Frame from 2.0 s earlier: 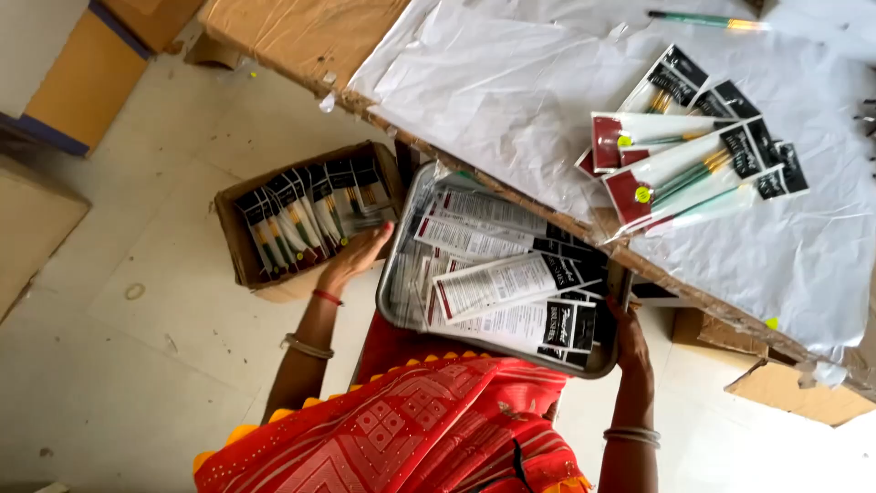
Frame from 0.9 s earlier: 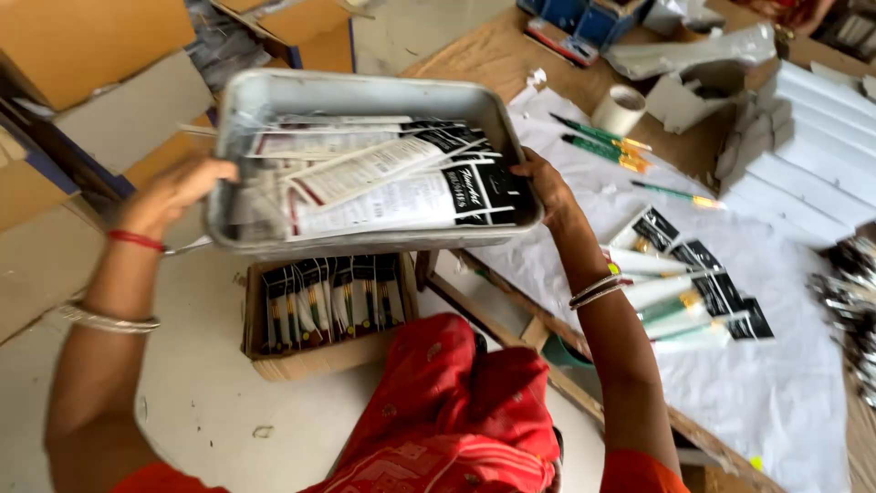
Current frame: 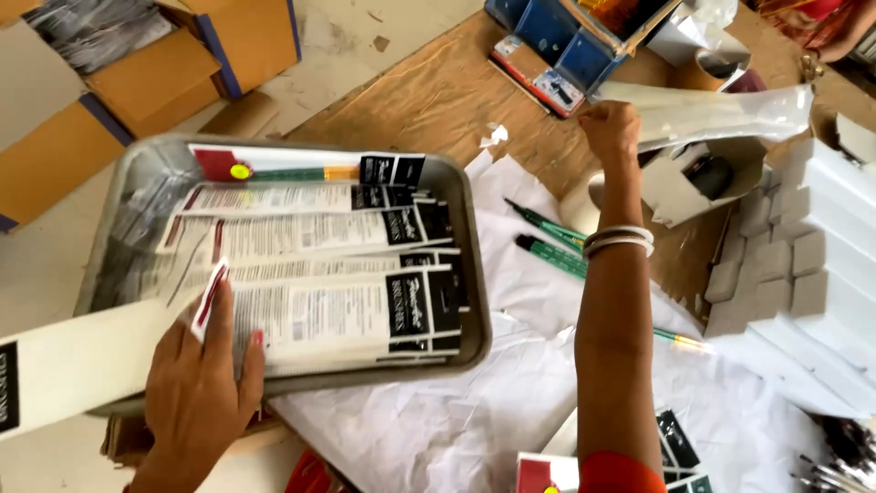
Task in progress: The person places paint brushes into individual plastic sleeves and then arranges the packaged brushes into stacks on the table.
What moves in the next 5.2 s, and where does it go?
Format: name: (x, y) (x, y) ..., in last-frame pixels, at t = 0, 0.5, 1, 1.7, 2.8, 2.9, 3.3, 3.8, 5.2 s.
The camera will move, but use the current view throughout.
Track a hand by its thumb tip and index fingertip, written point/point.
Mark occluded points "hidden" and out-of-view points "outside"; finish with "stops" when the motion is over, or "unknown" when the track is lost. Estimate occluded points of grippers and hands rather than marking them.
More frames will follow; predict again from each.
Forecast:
metal tray of plastic sleeves: (285, 267) hidden hidden (308, 360) stops
printed plastic brush sleeve: (96, 353) hidden hidden (188, 340) outside (640, 492) outside outside outside
pile of packaged brush sets: (664, 459) (664, 459) (664, 459) (664, 459) outside outside stops
small metal blade: hidden hidden (572, 162) outside outside outside outside outside outside
right hand: (585, 121)/(586, 117) (550, 167)/(556, 161) (568, 169)/(574, 159) outside outside outside outside outside outside

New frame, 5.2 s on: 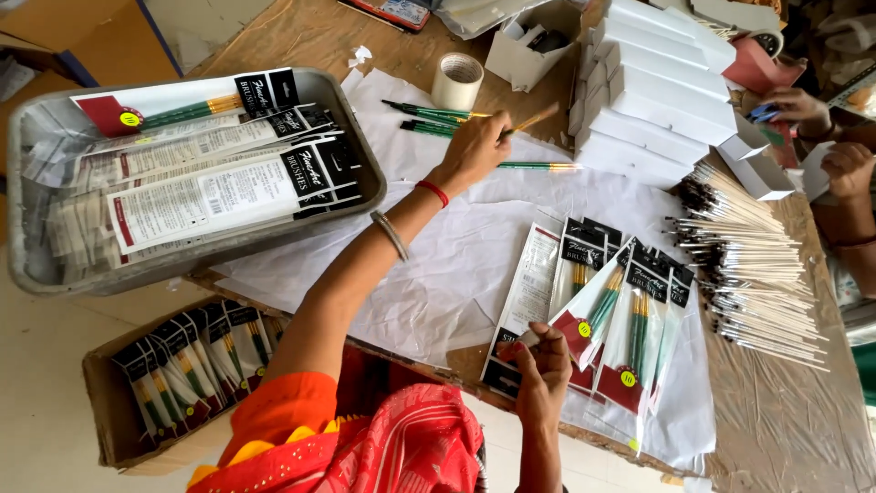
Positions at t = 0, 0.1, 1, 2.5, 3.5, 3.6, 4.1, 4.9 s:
small metal blade: (527, 340) (522, 334) (428, 343) (440, 371) (442, 372) (443, 372) (440, 368) (390, 325)
thin green paint brush: (513, 130) (527, 157) (396, 320) (374, 338) (364, 349) stops
left hand: (506, 139)/(503, 130) (525, 160)/(528, 144) (341, 324)/(348, 309) (329, 356)/(319, 372) (338, 372)/(337, 363) stops
right hand: (518, 343)/(530, 326) (521, 338)/(531, 322) (461, 333)/(463, 328) (460, 375)/(464, 372) (460, 380)/(466, 375) (460, 381)/(466, 373) (460, 374)/(463, 369) (407, 335)/(407, 330)

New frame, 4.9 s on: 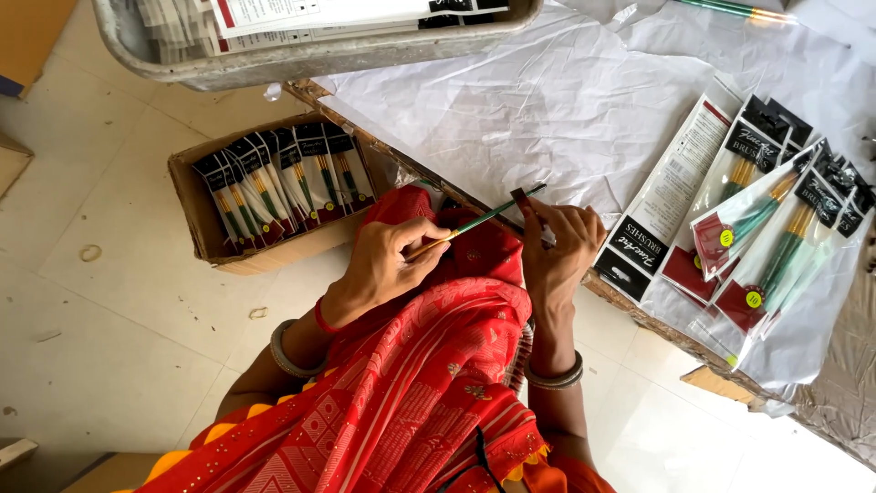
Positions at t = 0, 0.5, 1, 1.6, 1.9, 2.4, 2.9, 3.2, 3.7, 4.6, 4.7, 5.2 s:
printed plastic brush sleeve: (668, 194) (668, 194) (668, 194) (668, 194) (668, 194) (668, 194) (668, 194) (668, 194) (668, 194) (641, 207) (638, 206) (690, 245)
small metal blade: (520, 199) (504, 226) (585, 174) (653, 76) outside outside stops
thin green paint brush: (476, 222) (478, 221) (478, 223) (522, 242) (518, 190) (537, 180) (524, 131) (536, 149) (626, 129) hidden hidden hidden
bunch of green paint brushes: (732, 10) (732, 10) (732, 10) (732, 10) (732, 10) (733, 5) outside (610, 146) (657, 155) (795, 321) (829, 329) (721, 311)
left hand: (446, 245)/(445, 235) (448, 248)/(446, 237) (448, 248)/(446, 236) (451, 257)/(453, 242) (457, 214)/(461, 198) (478, 198)/(480, 185) (448, 170)/(458, 159) (471, 175)/(485, 170) (484, 192)/(496, 183) (694, 163)/(689, 118) (685, 156)/(695, 105) (648, 232)/(710, 145)
right hand: (517, 215)/(519, 208) (504, 224)/(504, 218) (584, 188)/(589, 182) (660, 92)/(665, 87) outside (712, 27)/(711, 15) outside (599, 128)/(608, 95) (600, 153)/(600, 136) (702, 297)/(704, 290) (715, 302)/(717, 298) (637, 310)/(637, 296)

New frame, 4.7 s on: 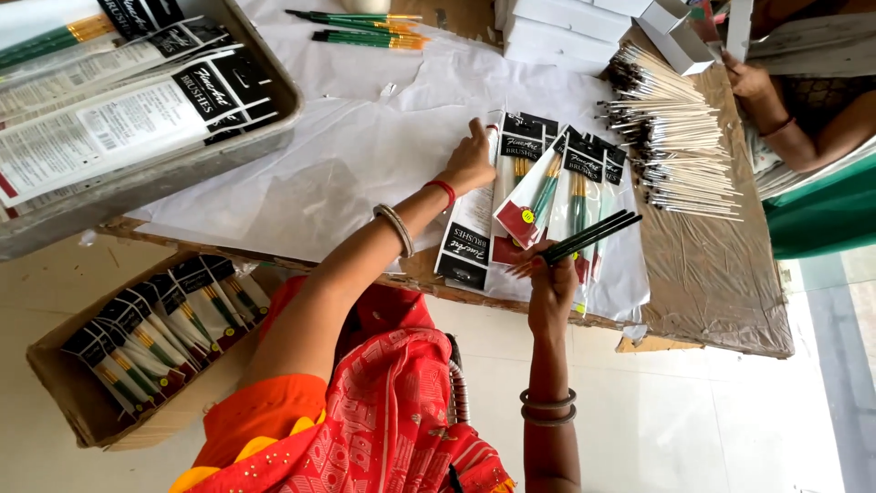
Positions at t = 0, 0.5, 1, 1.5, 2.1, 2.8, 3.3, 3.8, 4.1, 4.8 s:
printed plastic brush sleeve: (471, 212) (414, 216) (330, 277) (341, 260) (334, 273) (368, 278) (385, 271) (373, 291) (388, 283) (378, 300)
bunch of green paint brushes: (578, 241) (466, 255) (373, 239) (380, 237) (196, 294) hidden hidden hidden hidden hidden
left hand: (488, 164)/(475, 127) (418, 220)/(403, 147) (358, 275)/(361, 235) (337, 279)/(362, 254) (347, 277)/(356, 253) (370, 313)/(360, 311) (381, 241)/(394, 233) (383, 273)/(393, 254) (367, 278)/(383, 255) (377, 260)/(380, 251)
right hand: (534, 259)/(532, 255) (461, 285)/(456, 275) (415, 269)/(402, 248) (415, 254)/(402, 232) (369, 194)/(368, 167) (387, 323)/(390, 273) (425, 265)/(446, 237) (395, 260)/(393, 243) (536, 253)/(533, 243) (446, 261)/(447, 257)

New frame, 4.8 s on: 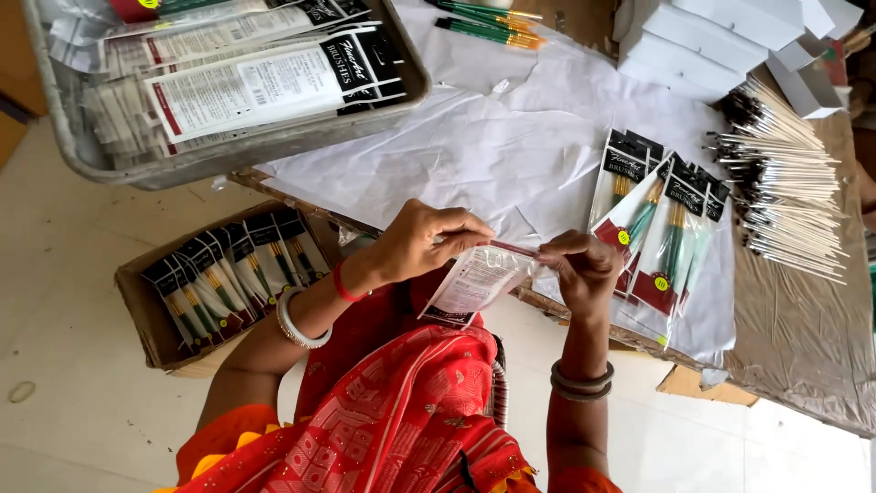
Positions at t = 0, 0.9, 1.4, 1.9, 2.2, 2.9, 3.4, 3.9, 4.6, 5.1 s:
printed plastic brush sleeve: (479, 281) (654, 283) (634, 191) stops
packaged green brush set: (672, 240) (672, 240) (672, 240) (673, 218) (711, 239) (525, 265) (511, 255) (503, 253) (495, 246) (486, 255)
left hand: (483, 241)/(487, 233) (458, 234)/(477, 235) (533, 249)/(549, 250) (550, 283)/(568, 286) (570, 279)/(591, 271) (547, 224)/(557, 214) (523, 195)/(535, 187) (530, 193)/(546, 179) (487, 225)/(505, 208) (508, 221)/(525, 207)
right hand: (543, 255)/(545, 251) (637, 309)/(633, 282) (709, 310)/(693, 281) (660, 300)/(652, 275) (731, 280)/(730, 278) (612, 246)/(613, 238) (585, 216)/(589, 210) (556, 194)/(563, 182) (719, 322)/(713, 294) (556, 241)/(570, 216)

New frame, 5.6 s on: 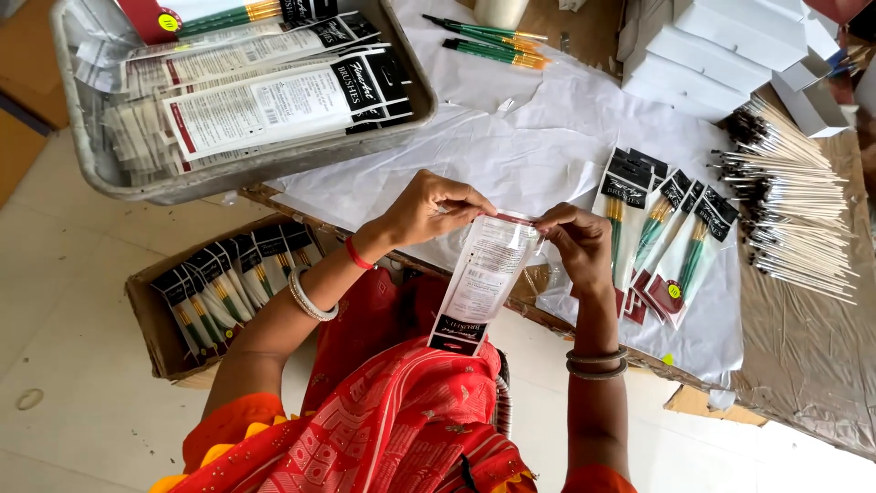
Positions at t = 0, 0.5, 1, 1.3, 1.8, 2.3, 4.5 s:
printed plastic brush sleeve: (616, 212) (616, 212) (616, 212) (567, 195) (545, 193) (543, 167) (568, 162)
packaged green brush set: (485, 281) (480, 283) (666, 233) (605, 220) (619, 238) (698, 330) (608, 260)
left hand: (480, 215)/(489, 208) (485, 219)/(492, 209) (494, 217)/(507, 213) (548, 214)/(535, 193) (555, 208)/(536, 149) (548, 179)/(541, 122) (563, 182)/(576, 143)
right hand: (542, 227)/(542, 224) (543, 231)/(547, 223) (626, 290)/(628, 281) (654, 256)/(646, 238) (611, 254)/(657, 236) (663, 340)/(697, 334) (592, 283)/(629, 267)

